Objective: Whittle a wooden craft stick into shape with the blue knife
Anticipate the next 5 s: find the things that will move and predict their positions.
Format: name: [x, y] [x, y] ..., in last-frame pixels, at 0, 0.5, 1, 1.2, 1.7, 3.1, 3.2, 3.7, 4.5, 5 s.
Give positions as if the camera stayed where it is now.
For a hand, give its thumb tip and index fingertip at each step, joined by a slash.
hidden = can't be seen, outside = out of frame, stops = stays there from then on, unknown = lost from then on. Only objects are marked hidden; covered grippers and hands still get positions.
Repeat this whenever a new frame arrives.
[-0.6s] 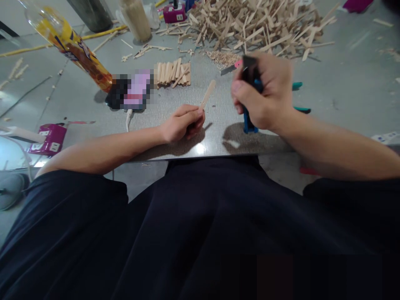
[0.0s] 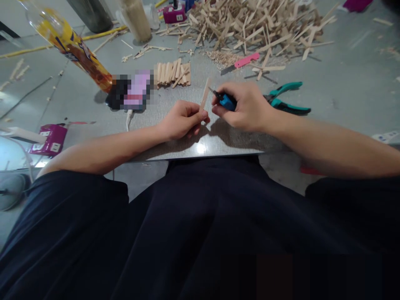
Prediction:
blue utility knife: [229, 103] [230, 102] [232, 96] [233, 95] [237, 89] [226, 105] [226, 113] [223, 116] [221, 117] [219, 117]
wooden craft stick: [204, 97] [204, 96] [207, 101] [209, 111] [211, 106] [207, 115] stops
left hand: [210, 112]/[205, 123] [207, 112]/[204, 125] [207, 122]/[200, 130] [208, 128]/[202, 134] [210, 116]/[205, 124] [199, 115]/[199, 123] [199, 116]/[200, 122] stops
right hand: [210, 113]/[213, 107] [207, 114]/[217, 109] [204, 103]/[213, 100] [203, 102]/[215, 102] [205, 96]/[224, 97] [208, 114]/[218, 112] [205, 121]/[220, 118] [206, 123]/[212, 111] stops

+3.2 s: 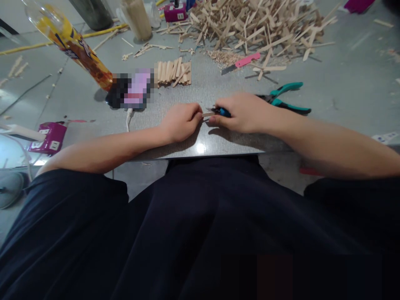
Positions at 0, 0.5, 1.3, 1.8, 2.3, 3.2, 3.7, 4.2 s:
blue utility knife: [226, 112] [223, 116] [221, 116] [220, 116] [219, 116] [217, 116] stops
right hand: [205, 120]/[220, 117] [207, 122]/[212, 111] [208, 121]/[213, 110] [206, 120]/[211, 112] [207, 121]/[212, 110] [206, 122]/[210, 113] [206, 122]/[210, 113] [204, 120]/[211, 116]

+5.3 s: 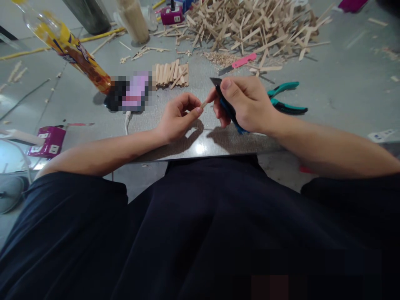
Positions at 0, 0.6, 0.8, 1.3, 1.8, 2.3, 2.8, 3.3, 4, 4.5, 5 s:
blue utility knife: [229, 108] [224, 109] [226, 104] [225, 106] [225, 108] [221, 112] [218, 117] stops
wooden craft stick: [204, 105] [205, 107] [206, 106] [207, 113] stops
left hand: [208, 108]/[197, 111] [210, 118]/[200, 114] [209, 117]/[200, 115] [212, 119]/[202, 119] [212, 121]/[203, 121] [213, 123]/[203, 123] [208, 130]/[203, 125] [207, 131]/[204, 125] stops
right hand: [214, 79]/[209, 107] [209, 88]/[211, 105] [209, 95]/[214, 106] [200, 114]/[212, 113] [202, 114]/[207, 114] [201, 120]/[202, 116] [204, 127]/[202, 120] stops

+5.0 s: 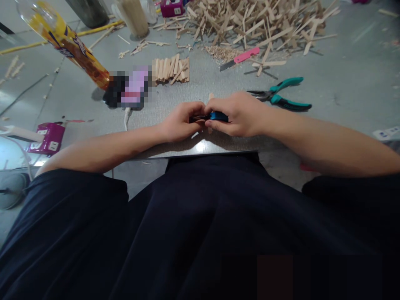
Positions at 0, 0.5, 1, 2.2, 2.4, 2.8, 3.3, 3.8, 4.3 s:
right hand: [205, 124]/[203, 117] [205, 125]/[202, 117] [206, 126]/[203, 119] [207, 129]/[205, 123] stops

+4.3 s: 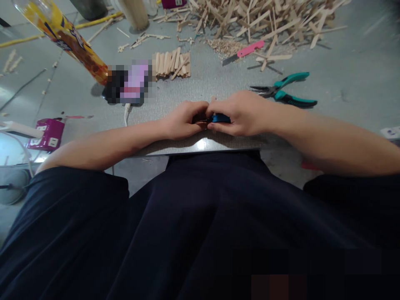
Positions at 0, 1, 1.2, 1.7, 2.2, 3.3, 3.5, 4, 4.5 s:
blue utility knife: [222, 118] [223, 113] [223, 113] [225, 108] [226, 106] [227, 108] [227, 108] [227, 110] [227, 113]
wooden craft stick: [210, 108] [211, 101] [208, 100] [213, 96] [213, 98] [210, 105] stops
left hand: [204, 129]/[201, 123] [211, 125]/[202, 117] [212, 124]/[200, 115] [216, 112]/[198, 106] [213, 111]/[200, 106] [203, 114]/[200, 111] stops
right hand: [209, 126]/[208, 121] [211, 122]/[203, 116] [209, 122]/[200, 116] [209, 117]/[203, 112] [213, 112]/[210, 108] [212, 115]/[220, 112] [212, 116]/[219, 110] [210, 117]/[217, 113] [211, 123]/[217, 115]

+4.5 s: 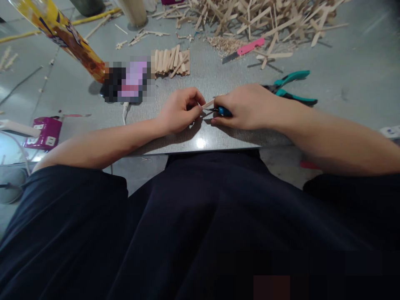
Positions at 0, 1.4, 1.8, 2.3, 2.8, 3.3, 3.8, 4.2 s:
left hand: [204, 113]/[200, 108] [204, 114]/[203, 111] [203, 114]/[202, 112] [202, 114]/[202, 113] stops

